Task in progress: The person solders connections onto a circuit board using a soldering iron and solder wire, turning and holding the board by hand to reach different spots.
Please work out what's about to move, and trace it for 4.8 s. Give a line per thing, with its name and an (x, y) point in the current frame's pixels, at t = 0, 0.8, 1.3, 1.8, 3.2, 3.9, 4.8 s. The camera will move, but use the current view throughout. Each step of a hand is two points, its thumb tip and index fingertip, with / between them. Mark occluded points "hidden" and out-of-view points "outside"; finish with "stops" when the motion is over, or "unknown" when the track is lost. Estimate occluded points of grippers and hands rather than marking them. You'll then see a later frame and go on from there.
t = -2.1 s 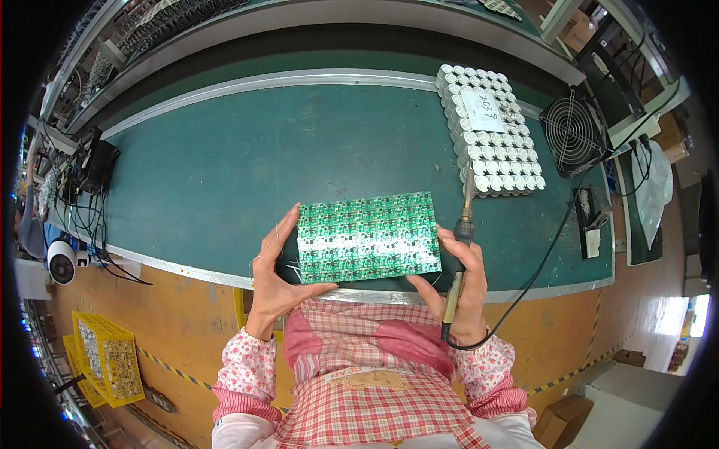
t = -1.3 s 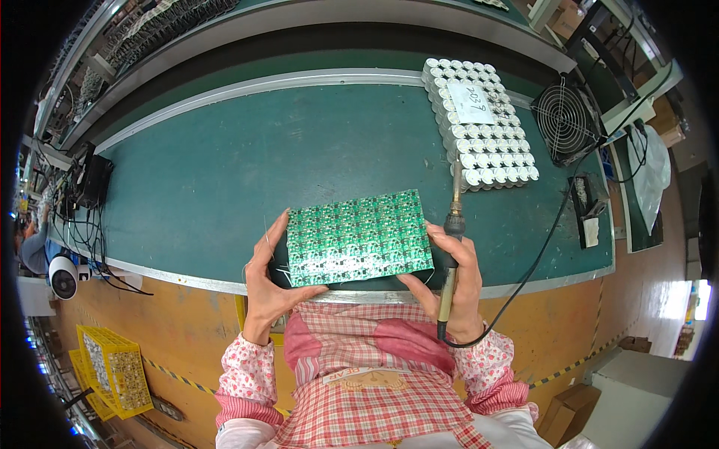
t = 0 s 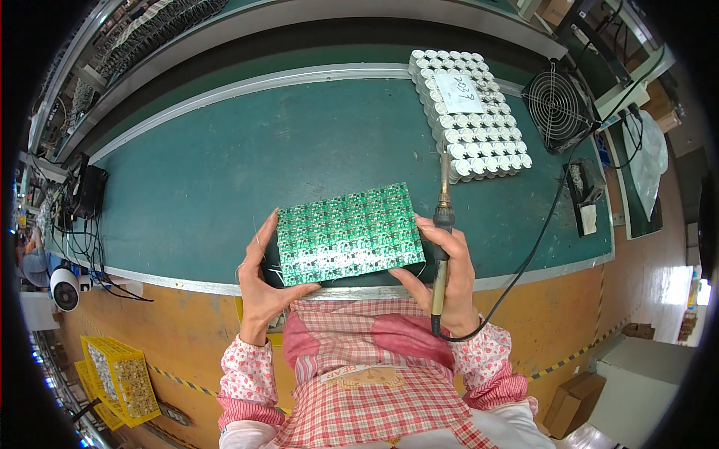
solder wire: (256, 242) (257, 240) (258, 241) (263, 249) (265, 254) stops

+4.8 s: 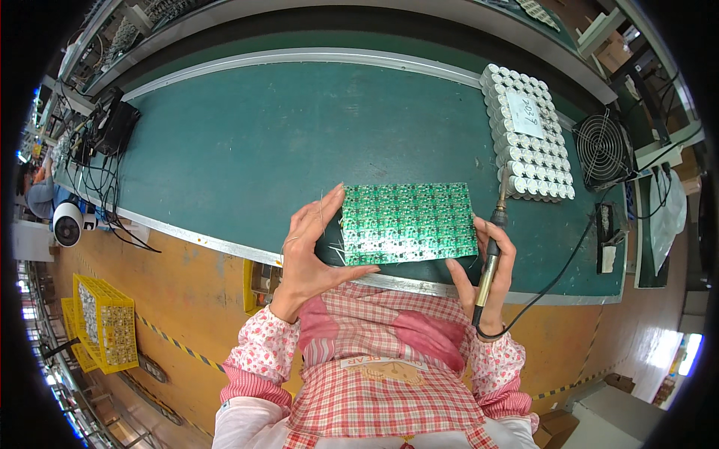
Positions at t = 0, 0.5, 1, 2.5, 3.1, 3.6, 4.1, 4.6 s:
soldering iron: (494, 244) (495, 241) (495, 241) (496, 236) (493, 234) (492, 235) (483, 228) (492, 275)
solder wire: (315, 228) (316, 229) hidden (318, 228) (318, 227) (320, 225) (323, 228) (318, 255)
right hand: (446, 259)/(484, 224) (447, 256)/(485, 220) (447, 256)/(485, 219) (450, 252)/(487, 215) (451, 249)/(485, 212) (449, 250)/(481, 214) (446, 246)/(472, 206) (465, 283)/(481, 267)

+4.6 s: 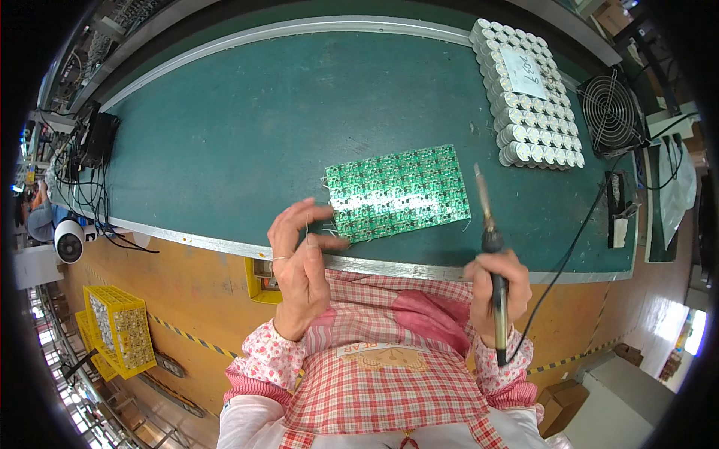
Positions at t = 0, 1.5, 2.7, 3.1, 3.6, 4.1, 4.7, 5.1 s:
soldering iron: (494, 256) (439, 306) (495, 276) (476, 290) (458, 280) stops
solder wire: (303, 242) (362, 258) (411, 309) (355, 260) (363, 253) (366, 250) stops
left hand: (338, 248)/(338, 232) (375, 257)/(365, 265) (415, 314)/(396, 321) (364, 262)/(357, 278) (368, 255)/(358, 270) (372, 251)/(359, 266) (368, 251)/(358, 265) (374, 249)/(364, 262)
right hand: (465, 264)/(482, 247) (421, 308)/(433, 288) (465, 283)/(473, 274) (457, 289)/(461, 266) (433, 269)/(438, 258) (431, 267)/(435, 255) (438, 269)/(442, 257) (429, 265)/(434, 254)

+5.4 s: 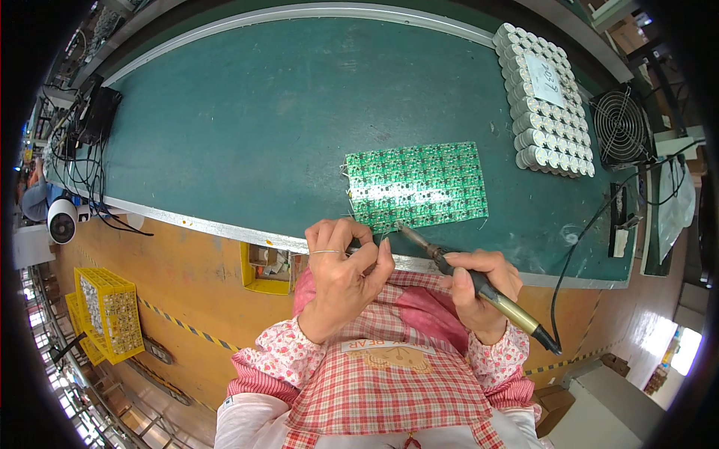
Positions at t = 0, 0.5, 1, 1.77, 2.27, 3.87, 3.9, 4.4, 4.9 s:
green circuit board panel: (418, 186) (418, 186) (418, 186) (418, 186) (418, 186) (422, 188) (422, 189) (411, 173) (418, 162)
soldering iron: (475, 280) (501, 280) (522, 278) (529, 281) (543, 282) (513, 253) (513, 253) (546, 271) (633, 268)
solder wire: (377, 241) (345, 254) (328, 239) (343, 244) (565, 388) (341, 182) (340, 183) (319, 194) (327, 200)
left hand: (384, 242)/(371, 256) (351, 247)/(341, 267) (332, 236)/(333, 250) (347, 268)/(396, 302) unknown
right hand: (444, 267)/(450, 255) (489, 273)/(490, 257) (511, 270)/(510, 252) (507, 273)/(511, 259) (521, 279)/(526, 262) (482, 248)/(490, 233) (482, 248)/(490, 233) (520, 267)/(531, 253) (632, 259)/(631, 252)

